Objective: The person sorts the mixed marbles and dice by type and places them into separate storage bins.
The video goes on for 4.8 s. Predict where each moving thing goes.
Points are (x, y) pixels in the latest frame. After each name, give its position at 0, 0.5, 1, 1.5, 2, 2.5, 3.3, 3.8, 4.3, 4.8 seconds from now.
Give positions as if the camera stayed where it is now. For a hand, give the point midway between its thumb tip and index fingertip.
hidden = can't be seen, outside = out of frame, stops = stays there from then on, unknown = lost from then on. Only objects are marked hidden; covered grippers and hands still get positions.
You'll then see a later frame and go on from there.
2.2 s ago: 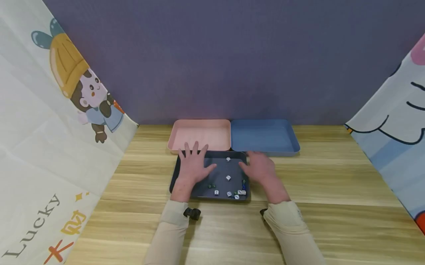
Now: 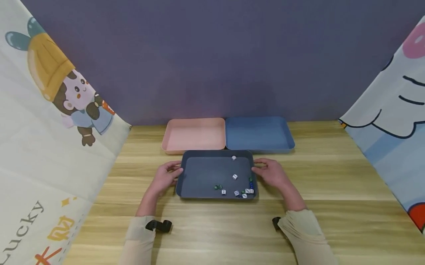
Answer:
white die: (234, 158) (234, 158) (234, 158) (234, 158) (238, 154) (241, 152) (238, 147) (245, 135) (248, 123) (244, 112)
left hand: (183, 167) (188, 165) (188, 165) (189, 166) (189, 166) (192, 163) (190, 163) (193, 160) stops
right hand: (255, 166) (261, 165) (261, 164) (249, 158) (244, 156) (243, 156) (240, 153) (241, 144) (244, 130) (240, 117)

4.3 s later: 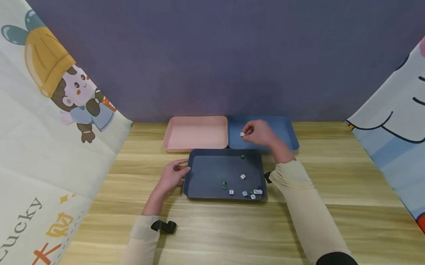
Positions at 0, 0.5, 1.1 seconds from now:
white die: (242, 135) (241, 121) (237, 119)
right hand: (245, 136) (243, 122) (240, 120)

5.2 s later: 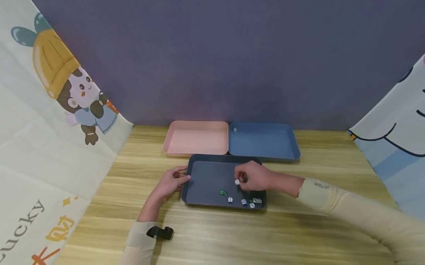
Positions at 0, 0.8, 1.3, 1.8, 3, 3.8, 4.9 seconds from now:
white die: (237, 182) (243, 158) (247, 142) (247, 136) (240, 121) (244, 130) (244, 130)
right hand: (240, 185) (247, 161) (249, 145) (248, 137) (244, 121) (247, 117) (227, 162)

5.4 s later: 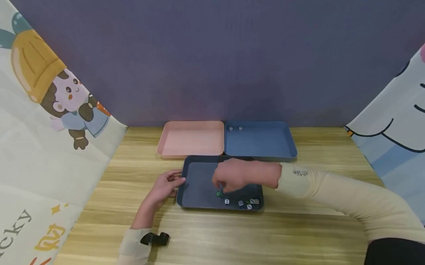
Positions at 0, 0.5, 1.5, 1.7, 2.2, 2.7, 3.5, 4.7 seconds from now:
white die: (226, 201) (224, 201) (219, 200) (215, 197) (216, 183) (224, 171) (238, 146) (245, 130)
right hand: (223, 193) (224, 206) (221, 202) (217, 200) (217, 187) (226, 174) (240, 148) (250, 129)

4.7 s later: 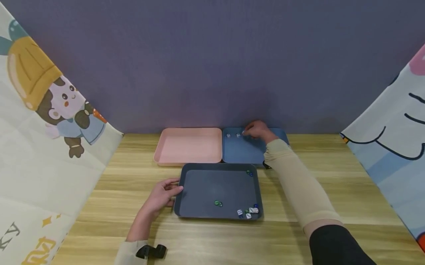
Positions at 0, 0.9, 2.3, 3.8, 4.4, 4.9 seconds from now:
white die: (240, 212) (240, 212) (240, 212) (238, 211) (232, 202) (229, 191)
right hand: (247, 133) (246, 132) (238, 200) (242, 214) (236, 203) (234, 194)

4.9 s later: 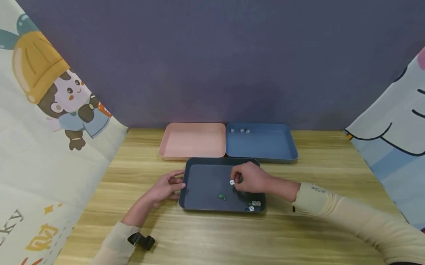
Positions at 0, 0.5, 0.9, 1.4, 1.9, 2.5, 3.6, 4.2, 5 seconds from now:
white die: (232, 183) (239, 159) (241, 153) (247, 137) (249, 133) (252, 121) (251, 126) (252, 126) (253, 122)
left hand: (186, 179) (193, 170) (192, 170) (193, 169) (187, 175) (187, 175) (188, 174) stops
right hand: (236, 185) (243, 162) (243, 155) (250, 139) (251, 134) (255, 122) (255, 125) (258, 125) (247, 114)

